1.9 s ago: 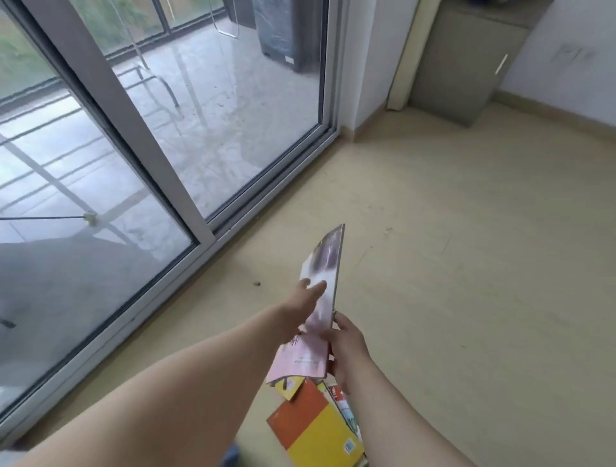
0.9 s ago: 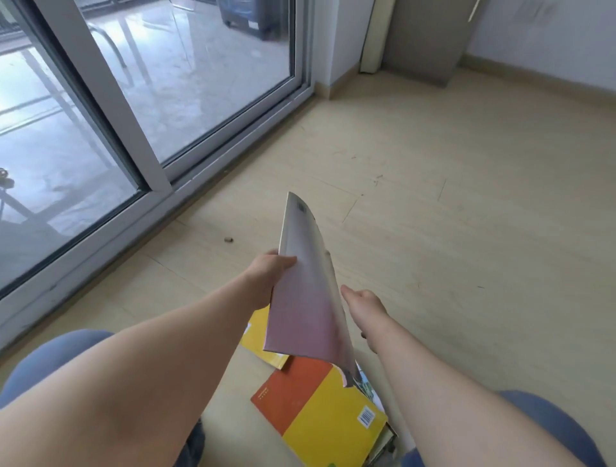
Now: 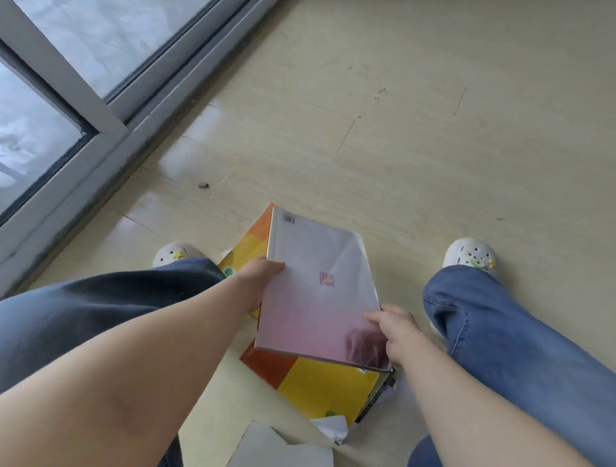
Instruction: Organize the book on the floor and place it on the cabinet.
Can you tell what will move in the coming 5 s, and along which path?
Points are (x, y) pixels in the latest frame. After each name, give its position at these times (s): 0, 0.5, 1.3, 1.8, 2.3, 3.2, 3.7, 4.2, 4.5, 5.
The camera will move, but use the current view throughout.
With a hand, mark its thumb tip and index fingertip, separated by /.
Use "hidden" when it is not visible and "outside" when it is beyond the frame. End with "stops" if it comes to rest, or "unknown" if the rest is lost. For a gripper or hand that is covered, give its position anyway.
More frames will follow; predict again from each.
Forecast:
pink and white physics textbook: (321, 289) (316, 331) (311, 331) (336, 314) (338, 317) (355, 308) (353, 309) (354, 311) (387, 322) (345, 363)
orange and yellow English 5 textbook: (250, 248) (250, 248) (250, 248) (250, 248) (250, 248) (250, 248) (274, 244) (308, 231) (349, 272) (350, 275)
red and yellow English 6 textbook: (318, 385) (318, 385) (318, 385) (318, 385) (318, 385) (315, 365) (313, 357) stops
thick worn pale yellow book: (373, 397) (373, 397) (373, 397) (373, 397) (373, 397) (327, 374) (331, 376) stops
left hand: (285, 264)/(286, 262) (261, 343)/(276, 343) (280, 335)/(266, 353) (297, 323)/(286, 315) (291, 348)/(286, 354) (316, 298)/(314, 285) (273, 295)/(269, 271) (316, 276)/(315, 273) (319, 294)/(309, 274) (330, 311)/(317, 309)
right hand: (362, 319)/(363, 312) (371, 345)/(360, 342) (346, 344)/(360, 333) (353, 348)/(365, 345) (364, 344)/(376, 339) (364, 329)/(377, 328) (365, 322)/(378, 322) (377, 314)/(381, 324) (390, 304)/(392, 330) (372, 302)/(389, 334)

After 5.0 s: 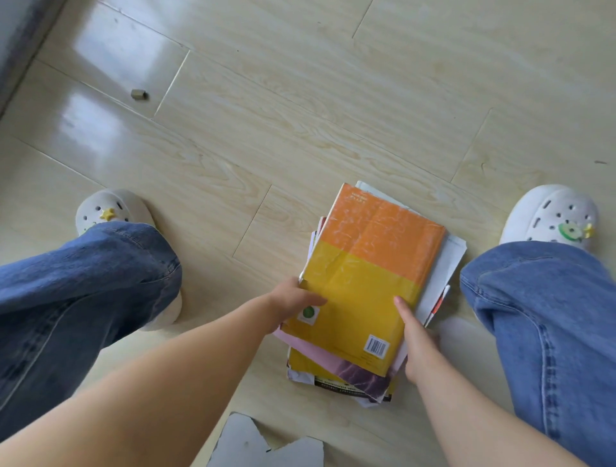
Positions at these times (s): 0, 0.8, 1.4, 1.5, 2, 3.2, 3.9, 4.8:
pink and white physics textbook: (346, 369) (333, 357) (138, 362) (56, 386) hidden hidden hidden hidden
orange and yellow English 5 textbook: (364, 277) (327, 262) outside outside hidden hidden hidden hidden
red and yellow English 6 textbook: (308, 365) (292, 362) (32, 425) outside hidden hidden hidden hidden
thick worn pale yellow book: (332, 386) (325, 387) outside hidden hidden hidden hidden hidden
left hand: (330, 301)/(312, 290) (301, 273)/(275, 276) outside outside unknown
right hand: (390, 289)/(406, 321) (362, 280)/(370, 286) (95, 232)/(169, 226) outside/(58, 234) unknown

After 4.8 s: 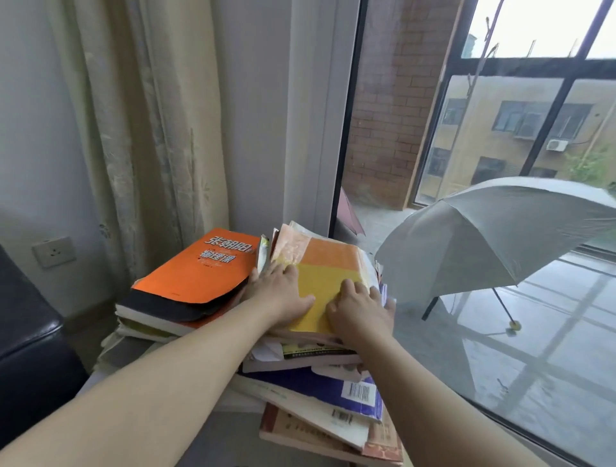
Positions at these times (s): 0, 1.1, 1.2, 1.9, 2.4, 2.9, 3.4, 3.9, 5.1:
pink and white physics textbook: (313, 234) (327, 249) (324, 250) stops
orange and yellow English 5 textbook: (321, 279) (321, 312) (317, 314) (313, 330) (318, 311) (316, 309) (322, 292) (317, 239) (202, 294)
left hand: (313, 291)/(291, 267) (312, 309)/(311, 292) (301, 320)/(299, 299) (272, 352)/(268, 319) (252, 306)/(234, 290) (253, 322)/(243, 303) (245, 332)/(246, 308) (239, 323)/(238, 318) (156, 299)/(160, 288)
right hand: (337, 295)/(341, 296) (336, 304)/(336, 300) (335, 310)/(335, 302) (280, 388)/(302, 326) (289, 357)/(305, 320) (324, 357)/(308, 332) (317, 335)/(313, 318) (324, 247)/(318, 261) (269, 297)/(265, 290)

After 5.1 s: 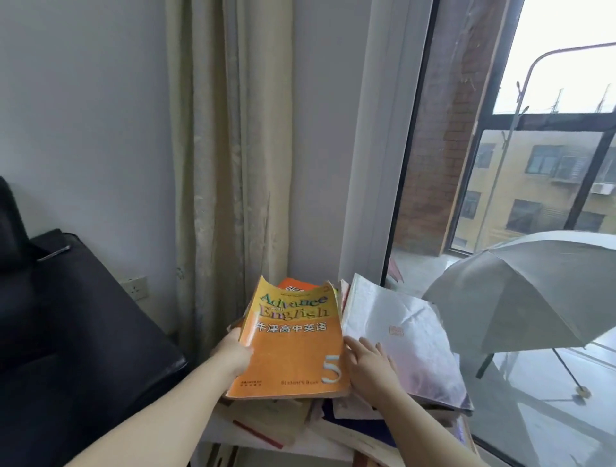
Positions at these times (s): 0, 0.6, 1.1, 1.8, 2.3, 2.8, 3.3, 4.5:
pink and white physics textbook: (404, 337) (412, 343) (438, 360) (381, 268) (382, 239) (397, 133) (387, 364) (412, 449)
orange and yellow English 5 textbook: (294, 339) (289, 346) (289, 341) (285, 361) (285, 361) (285, 361) (285, 361) (276, 321)
left hand: (250, 340)/(249, 329) (246, 342)/(242, 337) (243, 325)/(245, 332) (312, 283)/(280, 223) (320, 218)/(318, 211) (288, 161)/(293, 163) (301, 347)/(308, 305) (252, 316)/(257, 304)
right hand: (349, 345)/(340, 337) (340, 371)/(342, 341) (372, 342)/(371, 350) (441, 200)/(426, 226) (425, 124)/(412, 150) (374, 230)/(397, 236) (409, 329)/(406, 296) (378, 368)/(379, 388)

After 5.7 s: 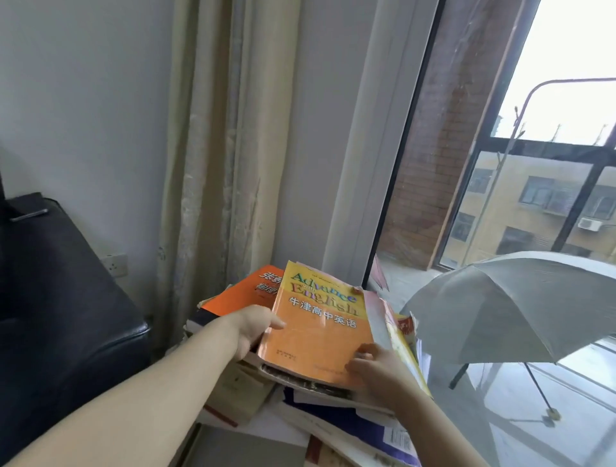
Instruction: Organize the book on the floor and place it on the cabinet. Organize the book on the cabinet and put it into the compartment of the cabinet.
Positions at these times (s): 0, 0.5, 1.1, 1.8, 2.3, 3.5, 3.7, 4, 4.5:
pink and white physics textbook: (377, 323) (379, 304) (369, 201) (349, 220) (337, 190) (206, 442) (204, 445) (178, 448) (170, 441)
orange and yellow English 5 textbook: (318, 325) (327, 317) (344, 288) (336, 296) (316, 305) outside outside outside (210, 449)
left hand: (284, 319)/(295, 322) (295, 314)/(289, 310) (331, 264)/(303, 234) (298, 318)/(299, 305) (253, 348)/(256, 316) outside outside outside (177, 455)/(172, 461)
right hand: (343, 364)/(349, 352) (340, 367)/(361, 341) (384, 268)/(402, 260) (364, 331)/(369, 321) (347, 361)/(355, 349) outside outside outside outside

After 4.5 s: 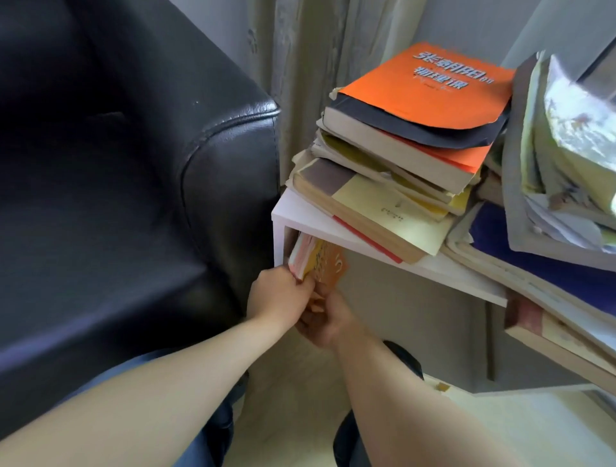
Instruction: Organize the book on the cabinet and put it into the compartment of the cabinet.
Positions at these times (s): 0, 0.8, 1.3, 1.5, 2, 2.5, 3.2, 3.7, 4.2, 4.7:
pink and white physics textbook: (299, 255) (297, 257) (297, 260) (299, 263) (301, 364) (301, 364) hidden hidden hidden hidden
orange and yellow English 5 textbook: (324, 265) (314, 267) (313, 276) (315, 276) (308, 273) stops
red and yellow English 6 textbook: (582, 140) (582, 140) (582, 140) (582, 140) (582, 140) (582, 140) (582, 140) outside outside outside
left hand: (309, 270)/(302, 272) (306, 273)/(296, 275) (311, 289)/(302, 304) (303, 293)/(292, 317) (337, 289)/(339, 299) (547, 149)/(515, 175) (471, 170)/(462, 126) (470, 186)/(466, 131) (477, 181)/(470, 128) (531, 112)/(484, 88)
right hand: (300, 280)/(296, 286) (306, 298)/(298, 301) (334, 303)/(326, 305) (339, 306)/(331, 308) (384, 299)/(378, 300) outside (506, 185)/(553, 146) (532, 206)/(559, 180) (584, 201)/(578, 192) outside

